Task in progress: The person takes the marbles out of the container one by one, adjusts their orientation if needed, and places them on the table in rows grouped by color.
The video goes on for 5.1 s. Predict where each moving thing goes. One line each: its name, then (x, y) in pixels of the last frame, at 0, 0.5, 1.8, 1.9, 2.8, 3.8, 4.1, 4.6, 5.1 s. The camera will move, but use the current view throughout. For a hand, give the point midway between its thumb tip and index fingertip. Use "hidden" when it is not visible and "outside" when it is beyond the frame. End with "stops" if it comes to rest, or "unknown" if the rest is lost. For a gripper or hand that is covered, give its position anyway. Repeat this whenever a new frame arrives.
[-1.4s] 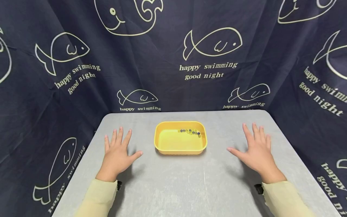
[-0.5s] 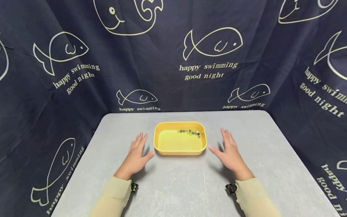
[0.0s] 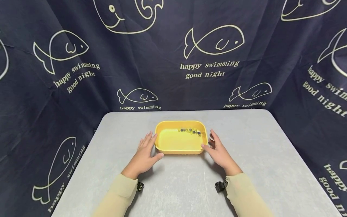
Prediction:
yellow glass marble: (179, 130) (179, 130) hidden hidden (179, 130) (176, 130) (173, 132) (165, 140) (161, 148)
left hand: (163, 144) (171, 144) (185, 126) (186, 126) (183, 130) (178, 132) (176, 134) (168, 140) (165, 149)

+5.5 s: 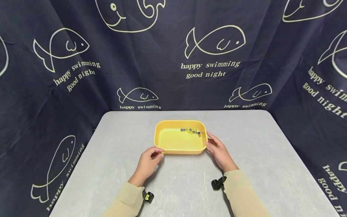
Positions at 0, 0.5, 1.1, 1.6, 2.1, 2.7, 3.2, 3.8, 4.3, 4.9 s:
left hand: (166, 154) (167, 159) (168, 161) (168, 161) (168, 161) (167, 158) (170, 155) (187, 142) (197, 133) (198, 131)

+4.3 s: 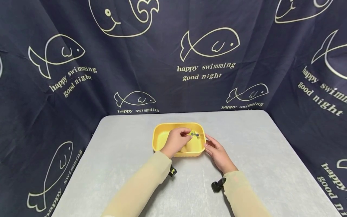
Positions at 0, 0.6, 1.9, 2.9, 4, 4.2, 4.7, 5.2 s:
yellow glass marble: hidden hidden hidden (188, 137) (169, 154) (170, 158) (173, 162) (171, 163)
left hand: (195, 134) (196, 133) (194, 137) (192, 137) (172, 155) (173, 158) (177, 162) (176, 162)

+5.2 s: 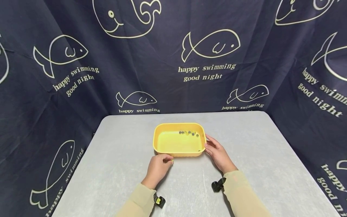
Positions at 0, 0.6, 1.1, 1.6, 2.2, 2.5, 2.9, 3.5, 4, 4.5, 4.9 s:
left hand: (176, 161) (176, 163) (175, 164) (175, 164) (183, 162) (193, 156) (198, 146) (201, 150) (200, 151) (203, 151) (203, 149)

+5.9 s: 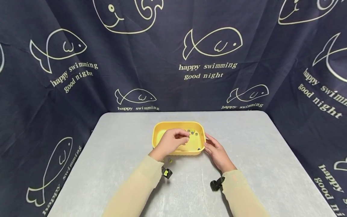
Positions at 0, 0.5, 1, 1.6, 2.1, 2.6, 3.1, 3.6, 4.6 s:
clear glass marble: (189, 137) (179, 148) (174, 158) (179, 160) (179, 161) (178, 162) hidden hidden (178, 161)
left hand: (193, 138) (183, 149) (178, 158) (182, 160) (182, 162) (182, 163) (182, 162) (184, 160) (188, 133)

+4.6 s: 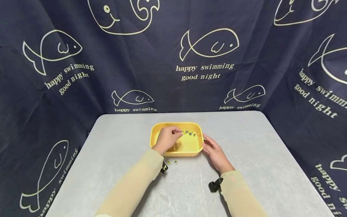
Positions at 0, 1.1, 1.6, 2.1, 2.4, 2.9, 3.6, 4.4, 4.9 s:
pale amber glass marble: hidden hidden hidden hidden hidden (189, 132) (189, 146) (200, 161) (201, 163)
left hand: (186, 134) (189, 131) (189, 133) (188, 136) (190, 135) (191, 132) (193, 146) (204, 162) (205, 163)

